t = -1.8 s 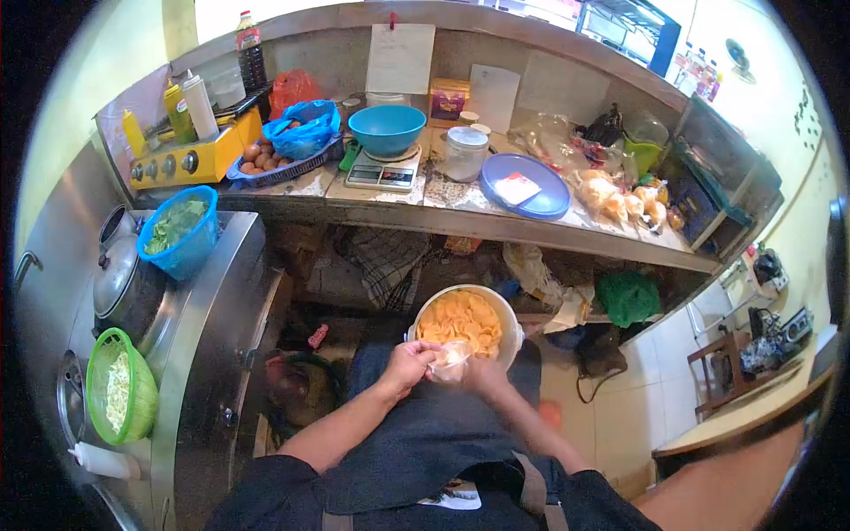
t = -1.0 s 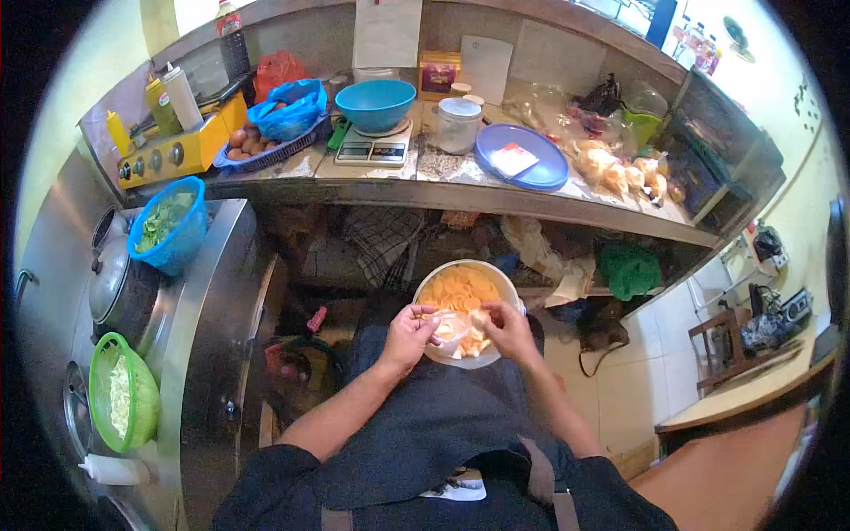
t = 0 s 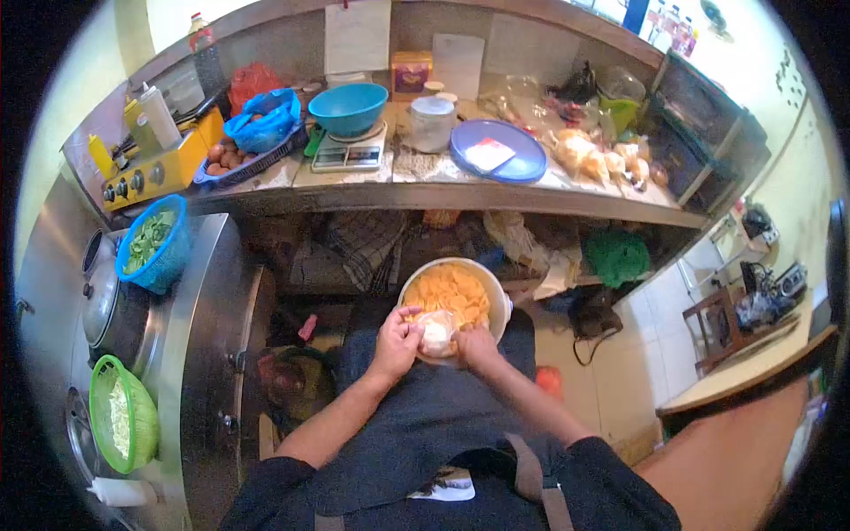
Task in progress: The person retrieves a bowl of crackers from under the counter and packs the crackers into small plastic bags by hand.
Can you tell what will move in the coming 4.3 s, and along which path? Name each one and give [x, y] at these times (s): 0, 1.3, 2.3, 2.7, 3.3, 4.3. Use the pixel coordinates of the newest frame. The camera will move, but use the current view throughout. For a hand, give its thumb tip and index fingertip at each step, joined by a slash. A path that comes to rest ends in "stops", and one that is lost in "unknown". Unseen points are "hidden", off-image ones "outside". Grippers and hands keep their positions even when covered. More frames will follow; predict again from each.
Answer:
small clear plastic bag of crackers: [436, 333] [441, 333] [411, 329] [416, 342] [412, 342] [415, 352]
left hand: [423, 327]/[419, 310] [445, 324]/[439, 283] [411, 292]/[436, 299] [422, 304]/[445, 305] [427, 316]/[439, 319] [418, 310]/[437, 308]
right hand: [460, 348]/[457, 337] [443, 294]/[445, 287] [472, 265]/[471, 259] [440, 289]/[443, 278] [442, 324]/[439, 306] [440, 331]/[446, 308]

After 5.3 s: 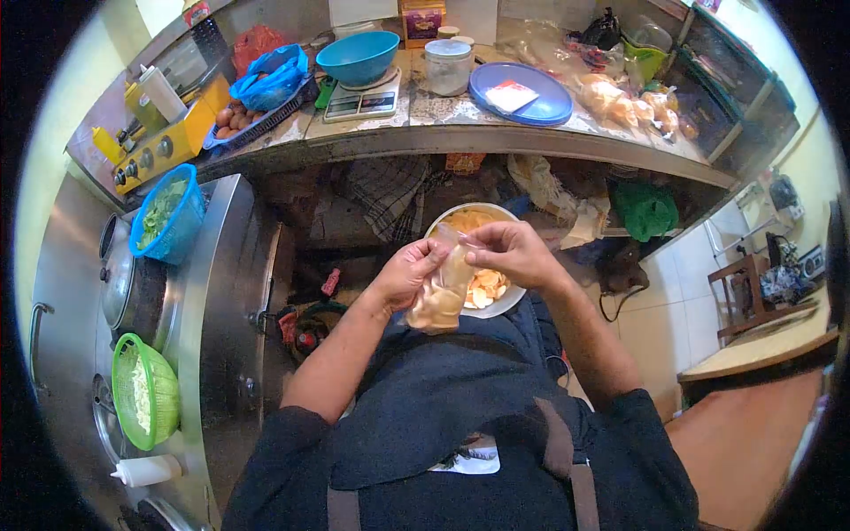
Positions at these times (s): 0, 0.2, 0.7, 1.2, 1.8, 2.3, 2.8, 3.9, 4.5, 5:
small clear plastic bag of crackers: [441, 289] [441, 285] [445, 274] [443, 303] [453, 302] [451, 303] [442, 307] [452, 311] [424, 303] [446, 281]
round pale cracker: [462, 252] [494, 208] hidden hidden hidden hidden hidden hidden hidden hidden
left hand: [443, 247]/[451, 252] [440, 244]/[447, 250] [437, 235]/[454, 238] [450, 268]/[459, 274] [462, 301]/[456, 275] [462, 297]/[465, 275] [458, 291]/[450, 257] [474, 283]/[470, 240] [454, 271]/[464, 262] [415, 260]/[434, 264]
right hand: [471, 252]/[464, 241] [510, 213]/[505, 202] [573, 342]/[557, 331] [471, 293]/[474, 257] [475, 288]/[482, 264] [467, 304]/[479, 263] [466, 305]/[480, 267] [477, 274]/[463, 277] [458, 298]/[442, 238] [475, 277]/[475, 266]

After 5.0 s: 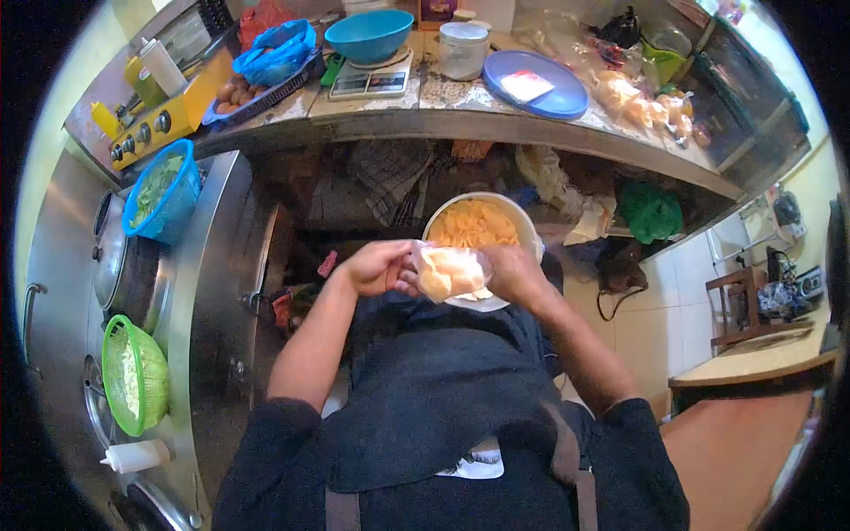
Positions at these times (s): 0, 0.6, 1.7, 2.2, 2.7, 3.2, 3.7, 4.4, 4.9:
small clear plastic bag of crackers: [449, 272] [439, 251] [489, 250] [427, 241] [480, 252] [486, 309] [484, 295] [482, 293] [482, 323]
left hand: [418, 249]/[437, 254] [474, 293]/[479, 268] [472, 296]/[480, 291] [467, 261]/[483, 265] [472, 291]/[465, 294] [476, 285]/[472, 290] [481, 259]/[485, 249] [482, 266]/[485, 258] [478, 302]/[479, 289]
right hand: [479, 270]/[479, 258] [455, 299]/[448, 285] [493, 315]/[496, 305] [476, 287]/[458, 275] [490, 315]/[488, 302] [483, 293]/[491, 285] [493, 255]/[492, 258] [490, 273]/[494, 261] [488, 310]/[487, 300]

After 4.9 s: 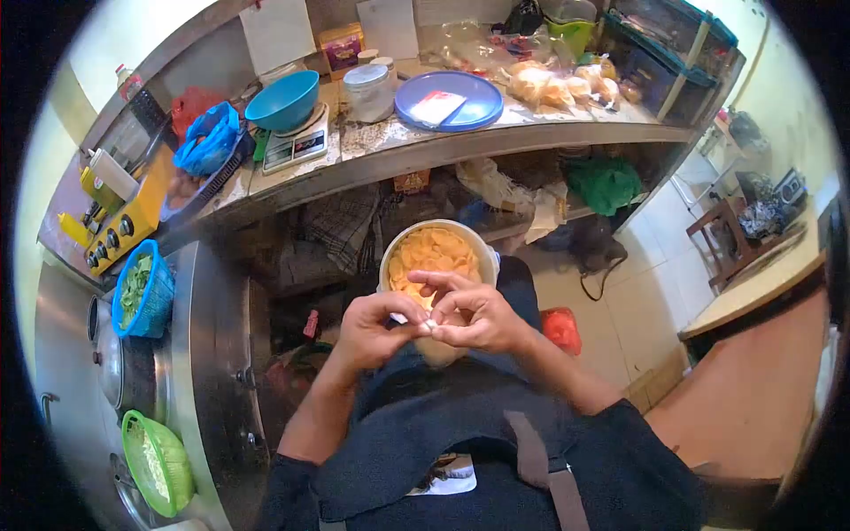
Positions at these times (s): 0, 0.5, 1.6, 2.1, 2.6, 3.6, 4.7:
small clear plastic bag of crackers: [438, 348] [431, 350] [517, 275] [555, 63] stops
left hand: [425, 331]/[422, 319] [415, 335]/[409, 328] [389, 354]/[396, 335] [348, 513]/[407, 523] [398, 485]/[424, 481] [369, 348]/[371, 350] [381, 329]/[378, 324]
right hand: [434, 336]/[432, 327] [428, 335]/[421, 325] [501, 232]/[504, 232] [473, 174]/[477, 141] [466, 270]/[465, 256] [409, 276]/[409, 272] [490, 282]/[488, 281]

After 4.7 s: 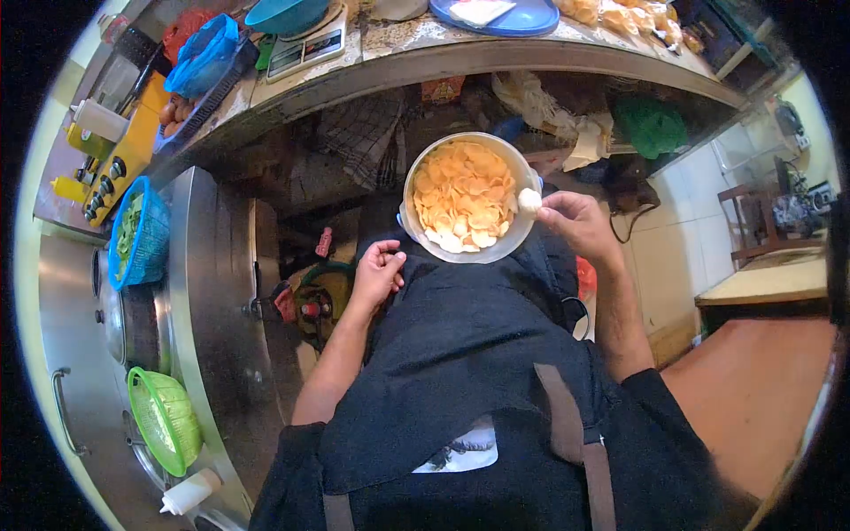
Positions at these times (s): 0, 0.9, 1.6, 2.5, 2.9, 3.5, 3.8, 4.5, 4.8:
small clear plastic bag: hidden hidden hidden hidden hidden hidden [464, 8] [499, 95] [506, 149]
left hand: [403, 255]/[399, 249] [400, 249]/[399, 246] [455, 15]/outside [457, 16]/outside [460, 18]/[460, 6] [459, 19]/[456, 9] [448, 20]/[445, 10] [449, 9]/[445, 6] [450, 41]/[445, 32]
right hand: [537, 213]/[534, 211] [473, 245]/[488, 238] [735, 400]/[720, 414] [482, 14]/[474, 2] [487, 12]/[478, 9] [477, 18]/[478, 13] [472, 27]/[471, 22] [595, 106]/[587, 105] [571, 137]/[569, 135]

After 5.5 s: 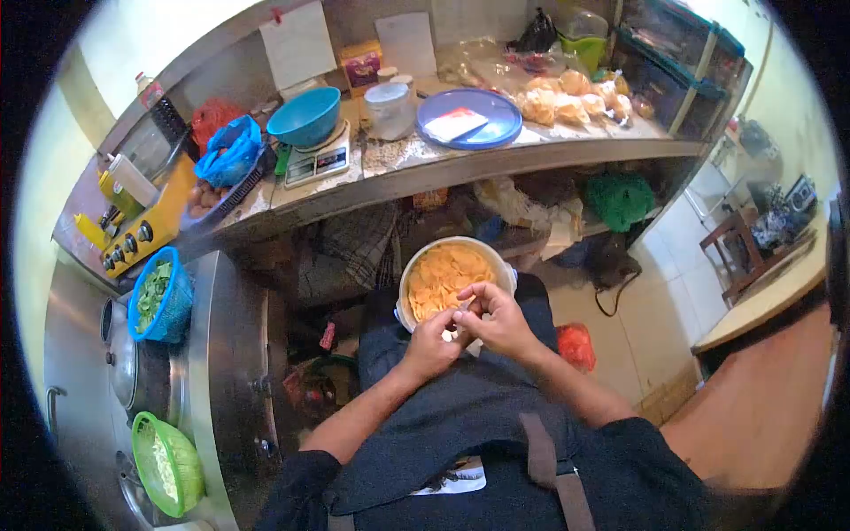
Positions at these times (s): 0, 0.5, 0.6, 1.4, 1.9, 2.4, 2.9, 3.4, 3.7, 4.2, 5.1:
small clear plastic bag: [464, 327] [466, 320] [464, 319] [448, 325] [451, 327] [439, 332] [452, 323] [455, 318] [444, 313] [443, 296] [451, 308]
left hand: [474, 331]/[467, 320] [454, 328]/[449, 316] [465, 334]/[458, 319] [449, 328]/[446, 327] [450, 332]/[447, 327] [434, 316]/[424, 313] [447, 312]/[445, 303] [440, 322]/[443, 317] [443, 309]/[439, 307] [429, 292]/[433, 290] [453, 312]/[441, 289]
right hand: [460, 314]/[462, 297] [489, 302]/[479, 283] [478, 310]/[470, 289] [443, 324]/[449, 289] [449, 324]/[455, 287] [452, 337]/[440, 309] [467, 314]/[459, 293] [465, 313]/[462, 296] [465, 312]/[463, 286] [475, 304]/[475, 293] [457, 310]/[456, 299]

